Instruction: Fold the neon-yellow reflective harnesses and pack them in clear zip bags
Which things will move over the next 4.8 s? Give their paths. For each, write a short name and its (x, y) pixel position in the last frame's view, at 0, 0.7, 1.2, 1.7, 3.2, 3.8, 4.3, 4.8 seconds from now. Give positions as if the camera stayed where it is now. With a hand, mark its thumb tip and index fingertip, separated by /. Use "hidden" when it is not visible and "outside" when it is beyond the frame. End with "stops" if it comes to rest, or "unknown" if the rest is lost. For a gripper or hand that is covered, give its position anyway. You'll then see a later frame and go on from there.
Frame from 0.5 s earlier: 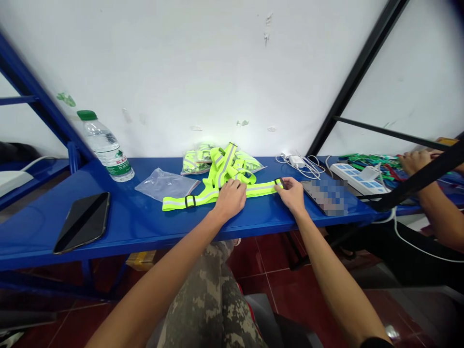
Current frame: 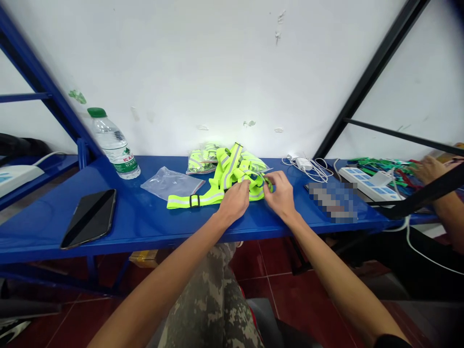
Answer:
neon-yellow reflective harness: (229, 180) (229, 180) (231, 181) (232, 180) (235, 180) (236, 177) (239, 178) (241, 179)
left hand: (249, 188)/(252, 185) (233, 188)/(234, 185) (229, 194)/(230, 192) (230, 196)/(230, 195) (224, 183)/(223, 182) (252, 205)/(249, 195) (253, 206)/(256, 196) (250, 210)/(253, 196)
right hand: (268, 184)/(263, 178) (257, 197)/(248, 192) (255, 200)/(251, 204) (247, 205)/(248, 202) (239, 205)/(233, 199) (253, 199)/(250, 194) (249, 173)/(252, 173) unknown

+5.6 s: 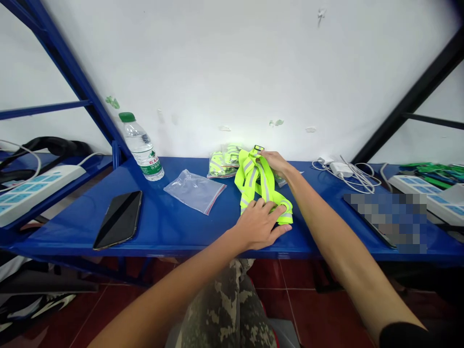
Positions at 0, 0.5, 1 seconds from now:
left hand: (290, 228)/(284, 211) (273, 218)/(284, 209) (274, 225)/(270, 205)
right hand: (259, 153)/(259, 159) (281, 193)/(277, 205) (281, 216)/(271, 214)

